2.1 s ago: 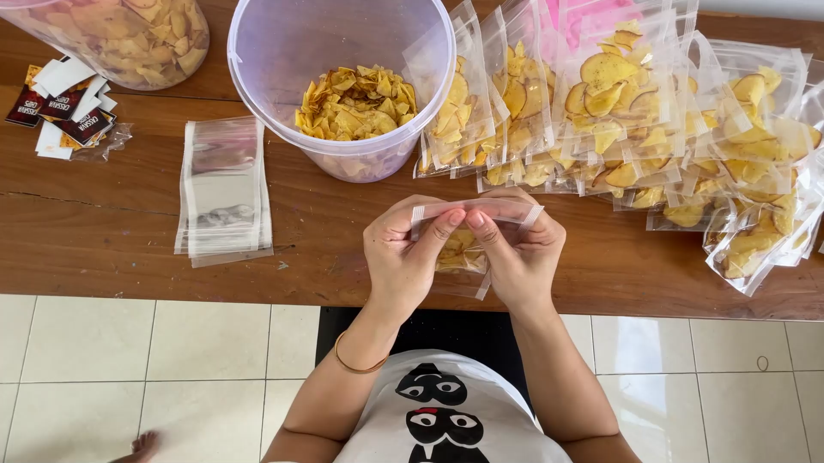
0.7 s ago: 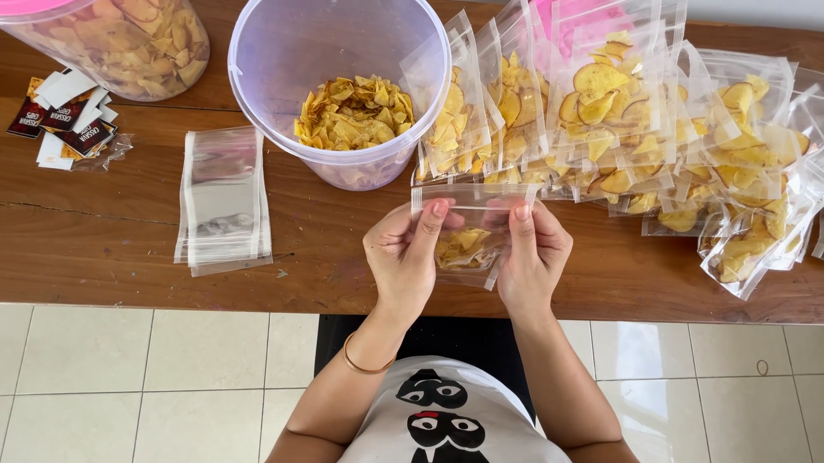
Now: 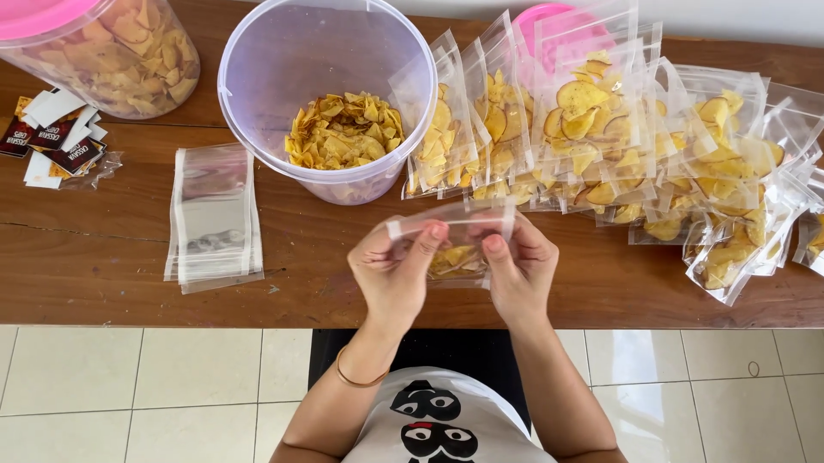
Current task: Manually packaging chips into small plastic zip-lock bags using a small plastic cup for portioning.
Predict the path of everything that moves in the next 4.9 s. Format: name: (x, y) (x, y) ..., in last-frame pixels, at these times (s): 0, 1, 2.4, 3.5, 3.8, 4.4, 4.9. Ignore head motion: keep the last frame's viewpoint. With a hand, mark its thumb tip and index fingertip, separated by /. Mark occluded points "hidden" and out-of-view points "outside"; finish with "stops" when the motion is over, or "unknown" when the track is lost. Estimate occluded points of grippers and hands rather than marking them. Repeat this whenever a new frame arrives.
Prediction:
clear zip bag of chips: (453, 250) (655, 147) (537, 99) stops
clear zip-lock bag: hidden hidden hidden (208, 187) (216, 188) (124, 165) (90, 210)
left hand: (444, 225)/(439, 221) (529, 177)/(508, 117) (513, 174)/(505, 127) (246, 198)/(124, 183) (256, 197)/(130, 171) (130, 186)/(68, 176) (9, 232)/(83, 154)
right hand: (483, 234)/(470, 233) (717, 139)/(703, 149) (561, 67)/(579, 50) (421, 303)/(426, 294) (427, 287)/(431, 282) (427, 276)/(431, 272) (269, 290)/(256, 280)

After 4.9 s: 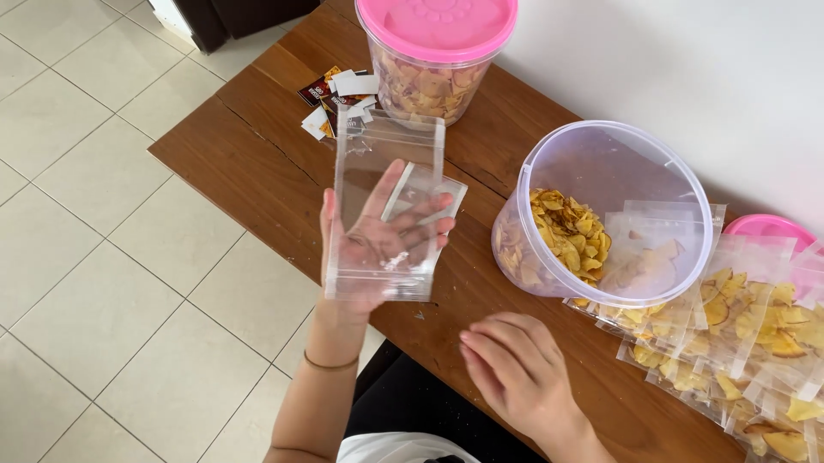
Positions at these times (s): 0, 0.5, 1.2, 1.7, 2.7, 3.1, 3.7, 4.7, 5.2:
clear zip-lock bag: (384, 206) (418, 228) (429, 231) (251, 206) (524, 271) (568, 342) (592, 359) (591, 365) (578, 341)
clear zip-lock bag: (386, 208) (422, 230) (475, 252) (423, 222) stops
left hand: (328, 190)/(403, 164) (366, 210)/(433, 179) (409, 260)/(438, 190) (238, 217)/(251, 182) (446, 404)/(528, 255) (668, 459)/(605, 446) (645, 426)/(618, 402) outside/(635, 454) (620, 431)/(620, 420)
right hand: (463, 346)/(466, 335) (433, 333)/(441, 304) (508, 314)/(514, 302) (445, 242)/(443, 233) (541, 381)/(571, 380) (606, 446)/(595, 407) (608, 437)/(610, 402) (619, 434)/(611, 404) (624, 412)/(614, 390)

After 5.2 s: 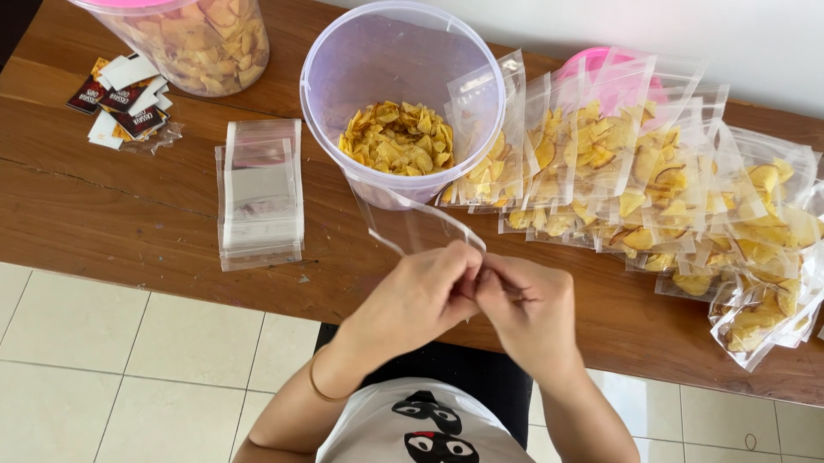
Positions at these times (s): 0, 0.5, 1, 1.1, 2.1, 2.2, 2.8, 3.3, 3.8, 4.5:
clear zip-lock bag: (422, 231) (510, 197) (495, 167) (477, 160) (498, 187) (411, 184) (412, 161) (333, 177) (404, 243) (393, 255)
left hand: (483, 293)/(474, 283) (509, 279)/(513, 252) (466, 225)/(467, 186) (465, 206)/(463, 166) (417, 268)/(414, 123) (411, 220)/(405, 117) (438, 213)/(415, 127) (389, 232)/(316, 137) (330, 334)/(119, 248) (440, 242)/(449, 236)
right hand: (484, 274)/(470, 260) (523, 291)/(513, 261) (466, 209)/(500, 157) (464, 207)/(460, 168) (479, 209)/(461, 188) (435, 240)/(419, 221) (446, 214)/(459, 211) (423, 238)/(426, 223) (458, 283)/(454, 252) (425, 286)/(431, 240)

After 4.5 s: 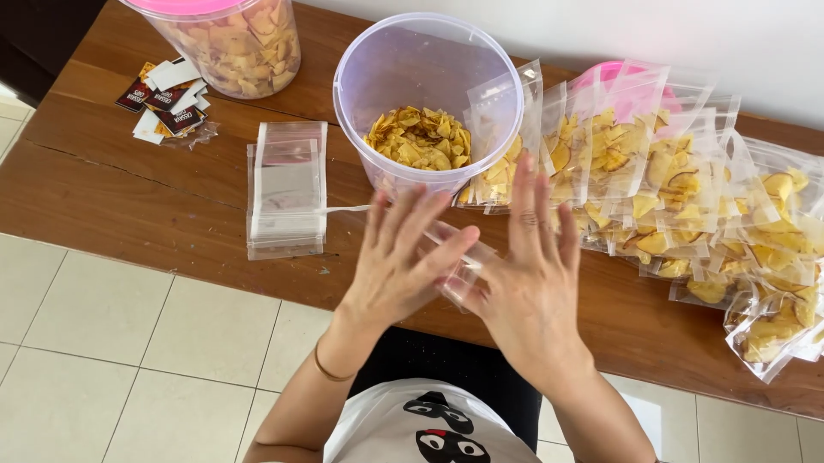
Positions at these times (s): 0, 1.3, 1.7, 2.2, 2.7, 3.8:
clear zip-lock bag: (412, 247) (368, 247) (372, 232) (375, 225) (383, 210) (377, 221)
left hand: (456, 239)/(467, 229) (401, 249)/(362, 208) (400, 236)/(369, 193) (406, 223)/(376, 183) (409, 213)/(366, 175) (410, 218)/(357, 187)
right hand: (441, 278)/(449, 234) (465, 167)/(457, 157) (438, 101)/(439, 111) (416, 150)/(430, 150) (436, 87)/(448, 93) (424, 114)/(440, 114)

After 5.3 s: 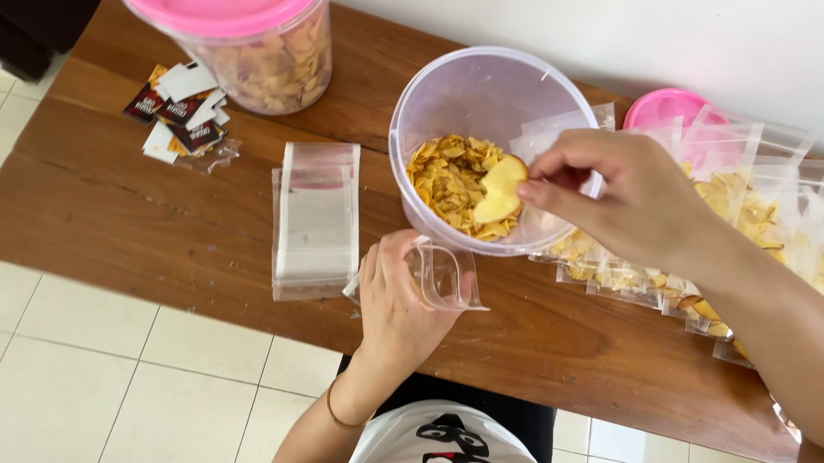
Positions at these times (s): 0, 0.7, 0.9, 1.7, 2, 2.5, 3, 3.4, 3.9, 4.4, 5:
clear zip-lock bag: (438, 277) (433, 289) (436, 293) (439, 287) (441, 286) (442, 282) (447, 302) (439, 307) (444, 303) (444, 298) (439, 289)
pinch of yellow chips: hidden hidden hidden hidden (460, 185) (498, 207) (465, 314) hidden hidden hidden hidden
left hand: (464, 270)/(419, 243) (464, 280)/(411, 253) (465, 282)/(417, 254) (467, 277)/(424, 244) (467, 276)/(425, 245) (485, 283)/(418, 244) (494, 302)/(421, 261) (477, 301)/(422, 264) (479, 299)/(430, 263) (477, 294)/(431, 257) (474, 287)/(425, 250)
right hand: (521, 200)/(522, 203) (498, 232)/(497, 228) (494, 155)/(493, 156) (456, 212)/(470, 190) (460, 195)/(469, 187) (506, 213)/(514, 219) (465, 335)/(474, 309) (491, 162)/(498, 165) (498, 169)/(507, 179) (473, 181)/(497, 178) (475, 164)/(487, 170)

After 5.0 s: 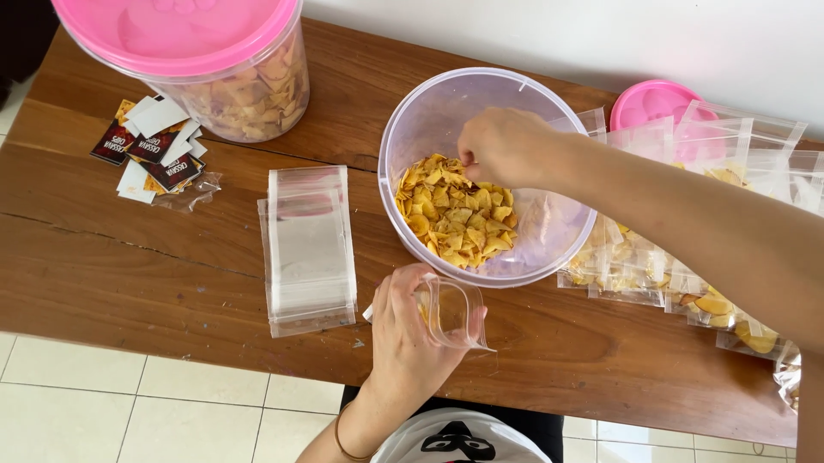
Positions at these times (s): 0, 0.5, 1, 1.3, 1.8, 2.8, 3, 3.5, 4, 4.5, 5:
clear zip-lock bag: (445, 313) (452, 309) (473, 326) (471, 333) (476, 332) (404, 346) (455, 345) (544, 415) (544, 422) (583, 360) (609, 333)
pinch of yellow chips: (466, 175) (499, 227) (505, 333) (489, 335) (488, 345) hidden hidden hidden hidden hidden hidden
left hand: (481, 306)/(428, 274) (476, 308)/(431, 278) (508, 310)/(440, 297) (512, 313)/(443, 301) (512, 311)/(443, 297) (477, 343)/(377, 262) (527, 345)/(413, 292) (539, 390)/(540, 315) (588, 378)/(596, 356) (593, 318)/(588, 318) (629, 313)/(628, 304)
right hand: (469, 174)/(481, 180) (526, 246)/(531, 245) (527, 346)/(556, 363) (499, 354)/(534, 357) (490, 341)/(508, 331) (497, 387)/(499, 382) (535, 409)/(539, 371) (601, 362)/(602, 362) (563, 422)/(545, 412) (610, 315)/(645, 270) (638, 279)/(633, 280)

